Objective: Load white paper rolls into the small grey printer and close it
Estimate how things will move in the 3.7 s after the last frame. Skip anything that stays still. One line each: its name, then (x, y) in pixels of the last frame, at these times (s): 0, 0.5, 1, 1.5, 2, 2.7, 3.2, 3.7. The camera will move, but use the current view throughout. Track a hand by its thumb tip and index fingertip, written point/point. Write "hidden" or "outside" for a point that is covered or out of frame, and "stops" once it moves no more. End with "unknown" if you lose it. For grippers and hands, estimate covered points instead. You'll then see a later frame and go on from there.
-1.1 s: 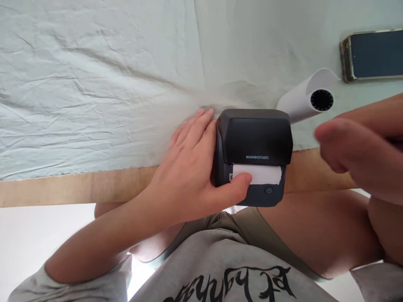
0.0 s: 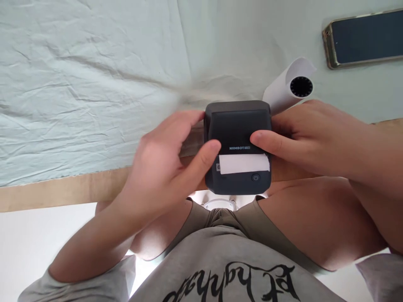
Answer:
small grey label printer: (238, 148) (238, 149) (239, 149) (238, 149) (233, 137) (234, 135) (236, 134) (232, 133)
thick white paper roll with small core: (244, 164) (244, 165) (245, 164) (242, 164) (236, 154) (233, 148) (229, 147) (226, 130)
left hand: (220, 142)/(216, 118) (229, 185)/(214, 116) (230, 190)/(219, 123) (239, 189)/(214, 132) (232, 178)/(211, 121) (234, 179)/(210, 125) (214, 160)/(206, 122) (214, 162)/(209, 124)

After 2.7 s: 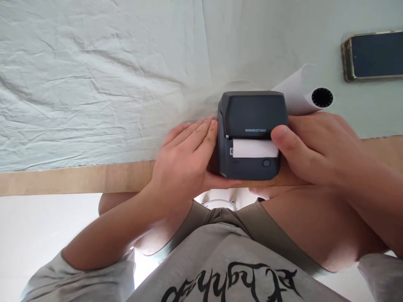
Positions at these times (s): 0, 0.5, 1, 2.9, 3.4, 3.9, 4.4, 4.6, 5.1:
thick white paper roll with small core: (255, 148) (254, 147) (251, 131) hidden (358, 95) stops
thin white paper roll with wide black core: (305, 96) (305, 96) (305, 96) (305, 96) (305, 96) (302, 107) (298, 117) (297, 121) hidden
left hand: (246, 178)/(229, 125) (230, 158)/(223, 122) (231, 160)/(226, 124) (237, 160)/(229, 124) (237, 159)/(223, 122) (246, 180)/(243, 125) (239, 177)/(241, 131) (239, 179)/(238, 139) (239, 177)/(236, 141)
right hand: (274, 123)/(287, 146) (266, 120)/(295, 132) (255, 112)/(266, 105) unknown

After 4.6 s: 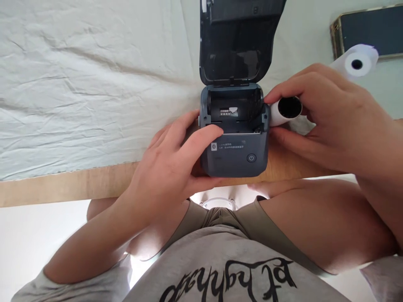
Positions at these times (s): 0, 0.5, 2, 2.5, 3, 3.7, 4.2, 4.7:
thin white paper roll with wide black core: (283, 110) hidden (310, 92) hidden (233, 139) (234, 117) (237, 132) (237, 132)
left hand: (228, 177)/(223, 134) (227, 175)/(218, 137) (234, 178)/(224, 124) (235, 208)/(257, 96) (201, 150)/(203, 91) (227, 157)/(212, 113) (229, 149)/(217, 100) (228, 163)/(215, 95)

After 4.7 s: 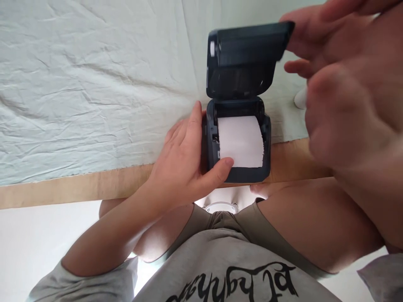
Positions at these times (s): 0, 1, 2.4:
thin white paper roll with wide black core: (240, 138) (240, 138) (243, 154)
left hand: (229, 165)/(216, 103) (234, 167)/(229, 129) (234, 174)/(216, 128)

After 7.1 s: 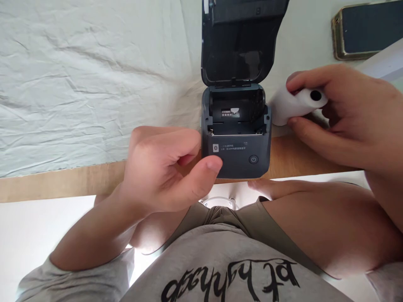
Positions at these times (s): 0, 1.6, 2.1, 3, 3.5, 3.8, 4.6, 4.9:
thick white paper roll with small core: (298, 104) hidden (256, 84) (237, 112) (239, 128) stops
left hand: (206, 140)/(171, 178) (211, 149)/(171, 174) (199, 141)/(163, 172) (186, 135)/(167, 167) (220, 137)/(218, 99) (222, 149)/(216, 96) (225, 154)/(231, 125) (227, 155)/(228, 123)

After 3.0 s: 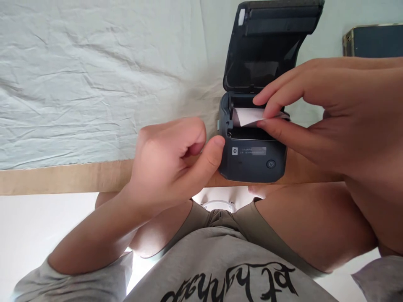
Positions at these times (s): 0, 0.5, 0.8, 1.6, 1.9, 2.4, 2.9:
thick white paper roll with small core: (253, 117) (255, 132) (256, 134) (256, 134) (256, 134) (258, 148) (258, 148)
left hand: (207, 136)/(189, 165) (238, 139)/(235, 103) (238, 151)/(233, 100) (242, 156)/(248, 128) (244, 158)/(246, 126) (254, 188)/(237, 105) (246, 182)/(236, 115)
right hand: (262, 106)/(258, 119) (271, 150)/(272, 150) unknown

